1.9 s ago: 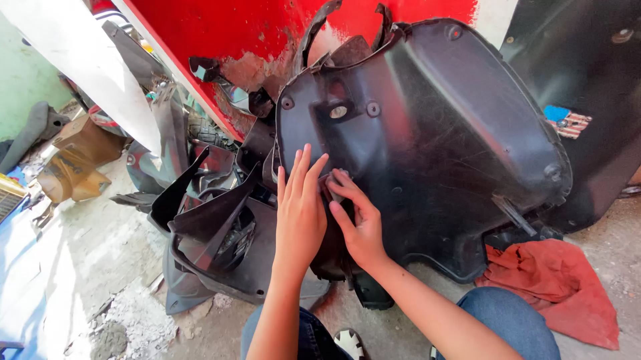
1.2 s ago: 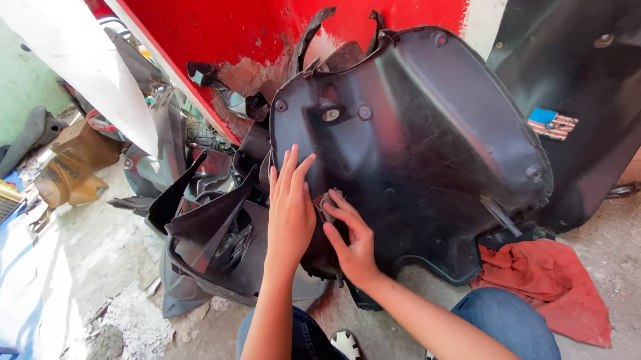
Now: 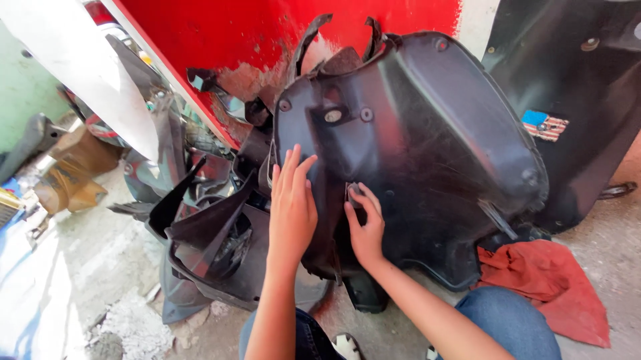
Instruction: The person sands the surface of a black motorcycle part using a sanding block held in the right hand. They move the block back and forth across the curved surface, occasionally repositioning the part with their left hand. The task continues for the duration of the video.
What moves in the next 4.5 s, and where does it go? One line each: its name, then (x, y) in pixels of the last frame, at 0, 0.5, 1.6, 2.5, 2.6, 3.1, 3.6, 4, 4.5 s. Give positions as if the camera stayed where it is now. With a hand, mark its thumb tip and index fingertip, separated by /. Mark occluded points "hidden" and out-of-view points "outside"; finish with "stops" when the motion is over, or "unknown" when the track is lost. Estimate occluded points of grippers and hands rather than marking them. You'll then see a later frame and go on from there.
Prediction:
piece of sandpaper: (353, 193) (342, 178) (362, 160) (392, 130) (385, 135) (316, 179) (302, 162) (299, 164) (305, 175)
left hand: (305, 184)/(311, 157) (312, 186)/(313, 160) (311, 189)/(314, 161) (313, 189)/(314, 160) (316, 189)/(317, 159) (307, 196)/(279, 154) (344, 236)/(271, 158) (339, 254)/(266, 162) (326, 269)/(264, 166)
right hand: (349, 205)/(351, 193) (339, 199)/(337, 181) (353, 180)/(351, 157) (373, 148)/(375, 127) (366, 151)/(366, 131) (324, 204)/(313, 181) (306, 194)/(289, 181) (306, 195)/(289, 184) (312, 197)/(297, 182)

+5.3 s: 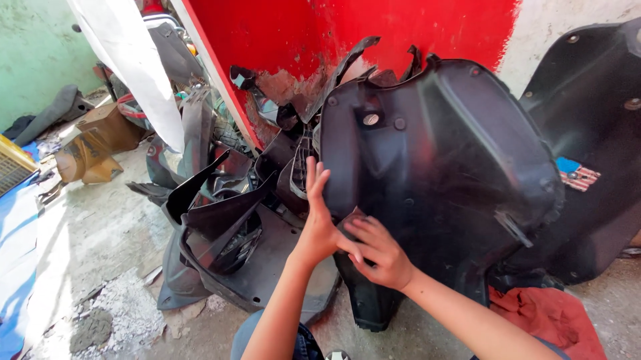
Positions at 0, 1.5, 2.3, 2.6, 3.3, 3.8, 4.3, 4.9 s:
black plastic scooter panel with oval hole: (433, 185) (448, 199) (436, 209) (438, 212) (452, 202) (460, 208) stops
piece of sandpaper: (353, 224) (355, 230) (574, 139) (544, 131) (451, 129) (407, 131) (416, 130) (408, 134)
left hand: (368, 257)/(322, 169) (345, 191)/(323, 168) (345, 205)/(308, 163) (350, 208)/(310, 168) (370, 177)/(366, 126) (374, 192)/(372, 137) stops
right hand: (353, 256)/(349, 244) (357, 228)/(356, 220) (573, 138)/(595, 135) (545, 129)/(565, 125) (447, 140)/(449, 135) (413, 146)/(404, 125) (425, 149)/(412, 123) (415, 153)/(400, 128)

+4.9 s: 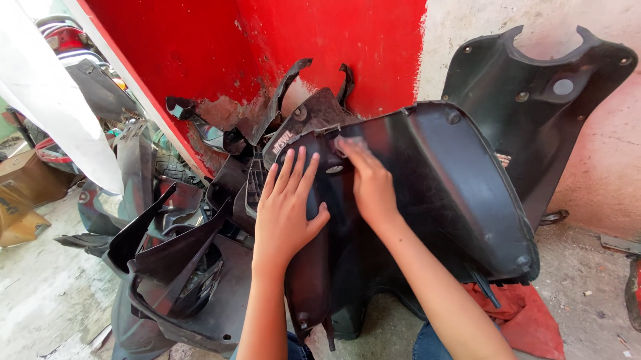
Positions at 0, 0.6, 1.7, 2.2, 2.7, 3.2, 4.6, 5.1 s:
piece of sandpaper: (350, 146) (342, 140) (348, 155) (368, 148) (373, 144) (375, 134) (371, 153) (383, 150)
right hand: (359, 163)/(342, 141) (351, 156)/(336, 135) (358, 174)/(347, 150) (366, 170)/(353, 147) (359, 163)/(361, 142) (360, 150)/(365, 131) (358, 170)/(363, 155) (377, 168)/(369, 151)

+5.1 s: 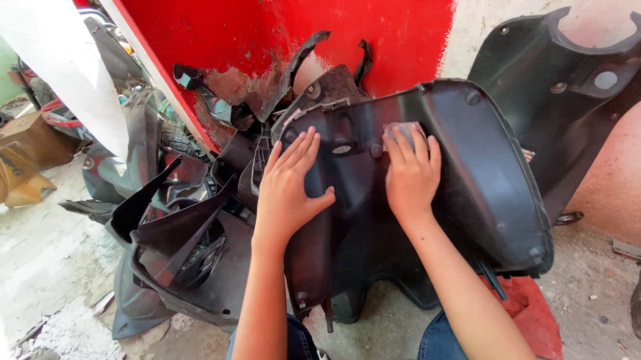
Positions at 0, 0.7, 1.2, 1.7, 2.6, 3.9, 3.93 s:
piece of sandpaper: (403, 135) (377, 124) (394, 125) (401, 142) (382, 157) (401, 157) (396, 159)
left hand: (329, 190)/(317, 134) (334, 192)/(323, 132) (333, 187)/(320, 131) (333, 182)/(318, 127) (330, 177)/(314, 124) (339, 195)/(321, 133) (341, 199)/(319, 136)
right hand: (394, 155)/(388, 136) (384, 138)/(374, 113) (403, 138)/(394, 111) (410, 157)/(400, 129) (364, 174)/(366, 155) (388, 176)/(389, 155) (381, 181)/(382, 160)

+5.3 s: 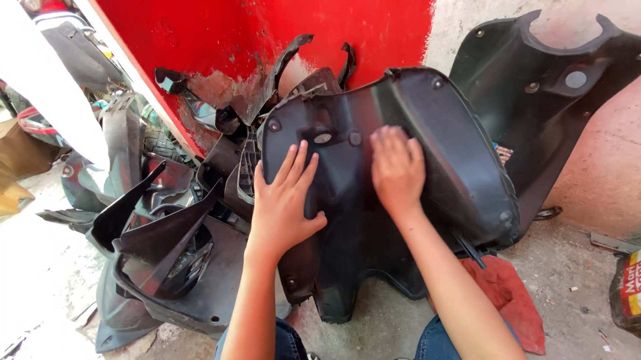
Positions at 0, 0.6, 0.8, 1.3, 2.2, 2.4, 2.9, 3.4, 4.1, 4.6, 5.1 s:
piece of sandpaper: (388, 138) (376, 150) (373, 154) (369, 157) (368, 164) (388, 151) (378, 161) (385, 152) (389, 142) (411, 125) (394, 118)
right hand: (378, 156)/(377, 134) (382, 167)/(373, 145) (383, 159)/(387, 144) (370, 174)/(371, 156) (371, 179)/(371, 161) (404, 163)/(400, 166) (362, 178)/(364, 156) (367, 164)/(373, 147) (377, 164)/(375, 145) (386, 145)/(388, 125) (374, 140)/(377, 121)

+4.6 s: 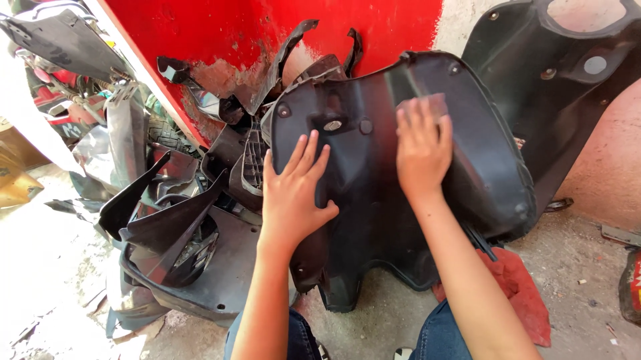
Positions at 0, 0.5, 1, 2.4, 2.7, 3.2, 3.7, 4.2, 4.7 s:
black plastic scooter panel with oval hole: (399, 175) (400, 173) (390, 175) (384, 175) (382, 174) (379, 176) (383, 173) (390, 169) (393, 164)
piece of sandpaper: (423, 111) (405, 103) (395, 143) (436, 148) (449, 153) (428, 179) (417, 173) (410, 147) (383, 149)
left hand: (330, 206)/(325, 147) (333, 206)/(329, 146) (324, 195)/(318, 138) (319, 195)/(318, 141) (318, 194)/(316, 140) (316, 194)/(314, 142) (319, 194)/(317, 142) (325, 198)/(326, 147) (328, 196)/(336, 147)
right hand: (396, 131)/(398, 111) (384, 126)/(387, 106) (390, 160)/(387, 145) (416, 168)/(416, 150) (429, 171)/(428, 153) (420, 193)/(418, 180) (413, 191)/(407, 178) (400, 166)/(397, 151) (369, 171)/(368, 152)

